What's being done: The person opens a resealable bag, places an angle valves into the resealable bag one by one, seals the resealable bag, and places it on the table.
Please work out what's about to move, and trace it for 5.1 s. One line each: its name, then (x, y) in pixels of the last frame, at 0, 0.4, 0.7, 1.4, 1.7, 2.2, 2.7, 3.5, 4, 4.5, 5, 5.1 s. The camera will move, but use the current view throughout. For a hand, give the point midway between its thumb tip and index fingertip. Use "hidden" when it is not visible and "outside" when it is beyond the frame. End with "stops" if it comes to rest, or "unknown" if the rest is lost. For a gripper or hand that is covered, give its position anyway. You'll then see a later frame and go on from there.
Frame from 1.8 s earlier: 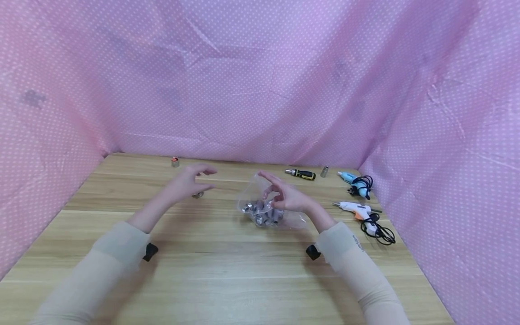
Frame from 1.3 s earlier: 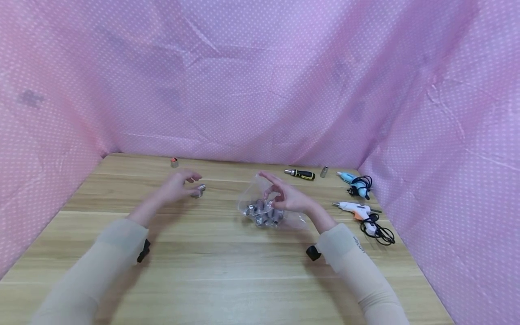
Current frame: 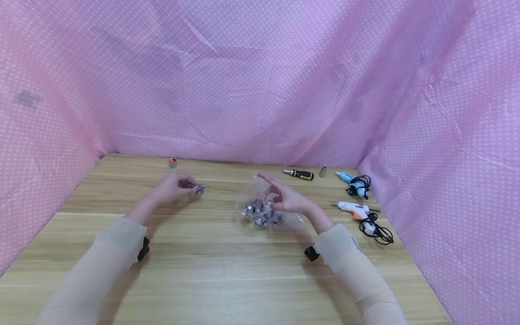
silver angle valve: (196, 189) (201, 178) (214, 177) (251, 201) (256, 207) hidden hidden hidden hidden hidden hidden hidden
silver angle valve: (175, 184) (175, 184) (175, 184) (175, 184) (175, 184) (175, 184) (175, 184) (175, 185) (175, 185) (182, 181) (206, 183) (214, 185)
left hand: (191, 189) (196, 178) (208, 179) (245, 202) (251, 208) (235, 198) (190, 179) (171, 187) (170, 186) (175, 182) (199, 184) (206, 186)

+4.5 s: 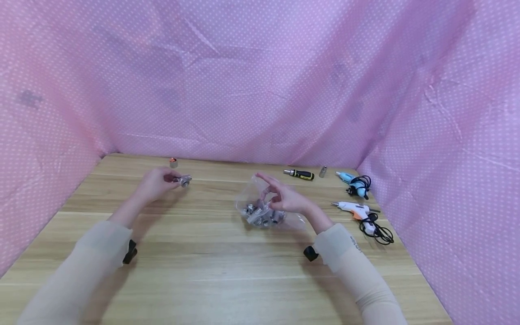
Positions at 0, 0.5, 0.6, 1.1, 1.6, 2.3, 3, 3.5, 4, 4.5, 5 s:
clear resealable bag: (266, 208) (266, 207) (266, 207) (267, 207) (269, 207) (264, 207) (264, 203) (265, 203) (261, 197) (260, 190) (254, 194)
silver angle valve: (183, 181) (207, 182) (215, 184) (244, 197) (253, 203) hidden hidden hidden hidden hidden hidden
left hand: (176, 181) (200, 184) (207, 186) (238, 200) (247, 198) (245, 185) (241, 182) (237, 182) (228, 173) (229, 157) (222, 158)
right hand: (262, 191) (262, 191) (262, 191) (261, 190) (262, 190) (260, 190) (243, 218) (249, 225) (272, 204) (292, 173) (287, 163)

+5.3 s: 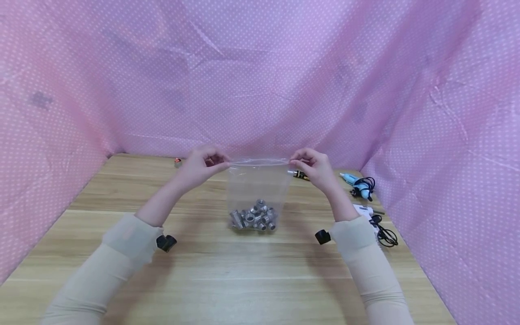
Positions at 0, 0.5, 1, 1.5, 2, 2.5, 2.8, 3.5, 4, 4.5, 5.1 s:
right hand: (291, 162) (291, 160) (244, 162) (235, 168) (230, 169) (230, 168) (233, 166) (240, 167) (244, 170) (253, 171) (262, 173)

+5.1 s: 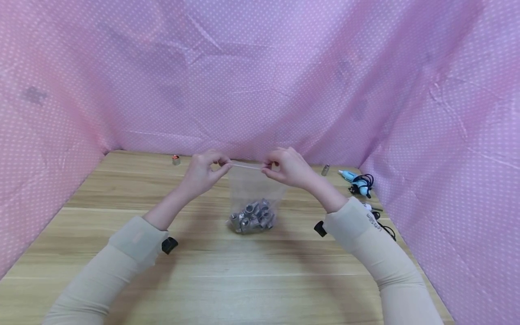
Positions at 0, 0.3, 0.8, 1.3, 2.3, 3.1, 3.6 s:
right hand: (262, 171) (266, 170) (272, 171) (281, 171) (284, 172) (291, 173) (291, 172)

